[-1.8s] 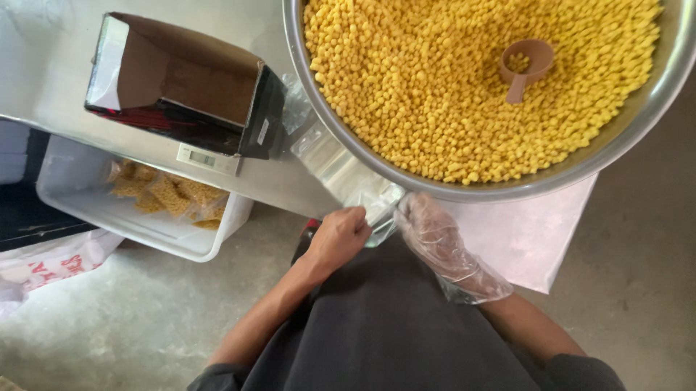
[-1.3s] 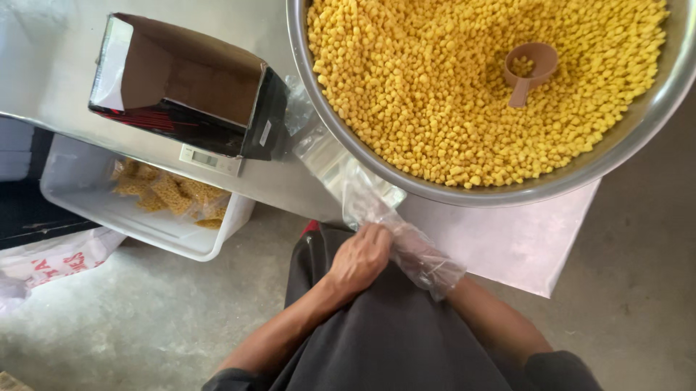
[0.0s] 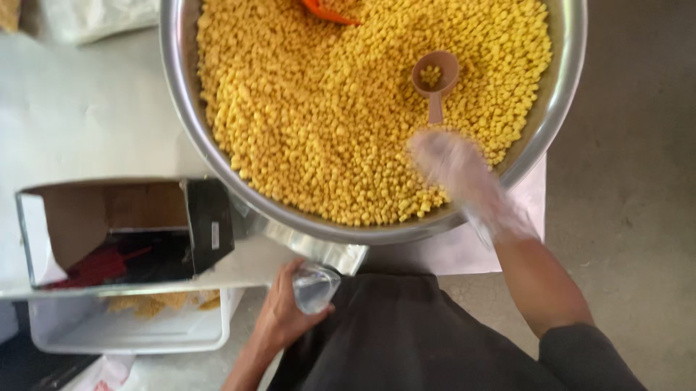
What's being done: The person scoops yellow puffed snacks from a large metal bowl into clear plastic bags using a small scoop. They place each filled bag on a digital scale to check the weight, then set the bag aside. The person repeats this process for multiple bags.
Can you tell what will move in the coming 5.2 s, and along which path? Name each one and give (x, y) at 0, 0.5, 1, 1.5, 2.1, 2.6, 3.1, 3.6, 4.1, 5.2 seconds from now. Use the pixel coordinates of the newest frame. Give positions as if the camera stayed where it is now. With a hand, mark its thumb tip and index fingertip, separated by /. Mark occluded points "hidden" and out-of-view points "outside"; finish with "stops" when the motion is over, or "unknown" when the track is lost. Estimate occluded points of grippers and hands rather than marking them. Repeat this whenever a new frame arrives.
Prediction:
clear plastic zip bag: (314, 289) (305, 297) (340, 131) (401, 70) (361, 54) (371, 64) (401, 62) (377, 54) (353, 74) (393, 88)
small brown scoop: (435, 76) (431, 12) (417, 82) outside (489, 8) (451, 49) outside (470, 25) (413, 80) hidden
left hand: (330, 308)/(302, 258) (326, 317)/(294, 268) (363, 155)/(332, 85) (425, 88)/(380, 34) (381, 78)/(348, 10) (388, 96)/(347, 20) (427, 90)/(391, 41) (404, 79)/(362, 4) (376, 90)/(338, 33) (412, 149)/(363, 35)
right hand: (420, 148)/(412, 145) (470, 97)/(451, 56) (425, 96)/(426, 60) (463, 58)/outside (467, 27)/outside (451, 65)/(450, 17) (475, 31)/outside (481, 43)/(506, 11) (427, 99)/(421, 94) (423, 81)/(420, 45)

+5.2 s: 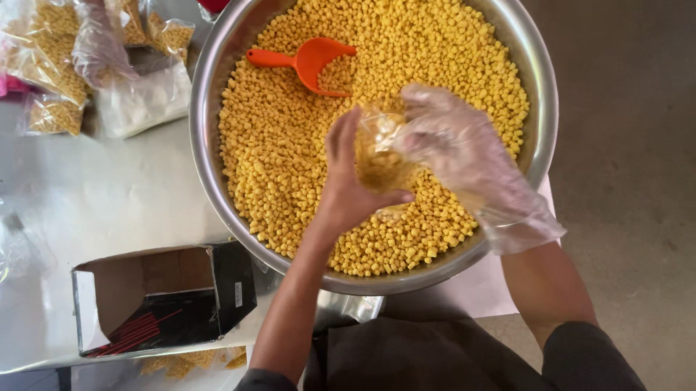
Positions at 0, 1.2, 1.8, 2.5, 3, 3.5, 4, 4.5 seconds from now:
clear plastic zip bag: (383, 154) (400, 179) (381, 211) (374, 201) (179, 274) (153, 284) (153, 281) (156, 271)
left hand: (409, 202)/(353, 114) (407, 222)/(370, 146) (375, 187)/(384, 190) (384, 237)/(332, 151) (308, 368)/(301, 351) (277, 378)/(272, 374) (314, 327)/(309, 322) (244, 372)/(248, 356)
right hand: (405, 149)/(399, 120) (426, 189)/(425, 177) (381, 181)/(387, 144) (390, 199)/(383, 183) (202, 288)/(188, 268) (142, 289)/(146, 282) (145, 289)/(143, 273) (241, 290)/(243, 273)

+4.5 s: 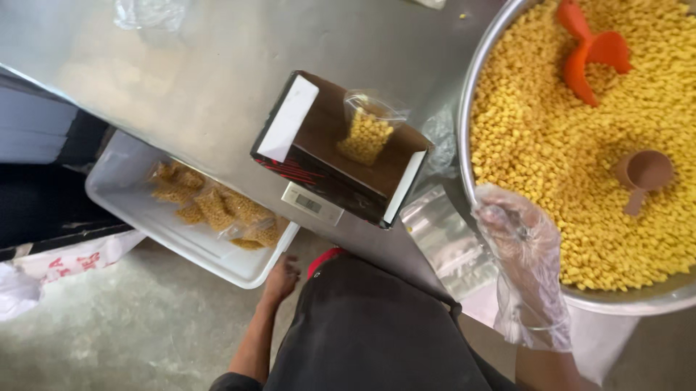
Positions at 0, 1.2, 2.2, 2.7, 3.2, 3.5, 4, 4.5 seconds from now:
clear plastic zip bag: (368, 130) (368, 130) (468, 247) (543, 259) (544, 272) (540, 303) (453, 308) (370, 300)
left hand: (299, 262)/(303, 250) (293, 256)/(291, 264) (473, 210)/(465, 198) (570, 243)/(562, 234) (577, 260)/(573, 251) (556, 292)/(540, 279) (458, 316)/(449, 309) (361, 328)/(339, 315)
right hand: (486, 209)/(486, 195) (389, 123)/(395, 86) (543, 227)/(580, 186) (608, 262)/(602, 258) (613, 282)/(603, 273) (613, 313)/(606, 302) (467, 304)/(467, 297) (402, 311)/(394, 298)

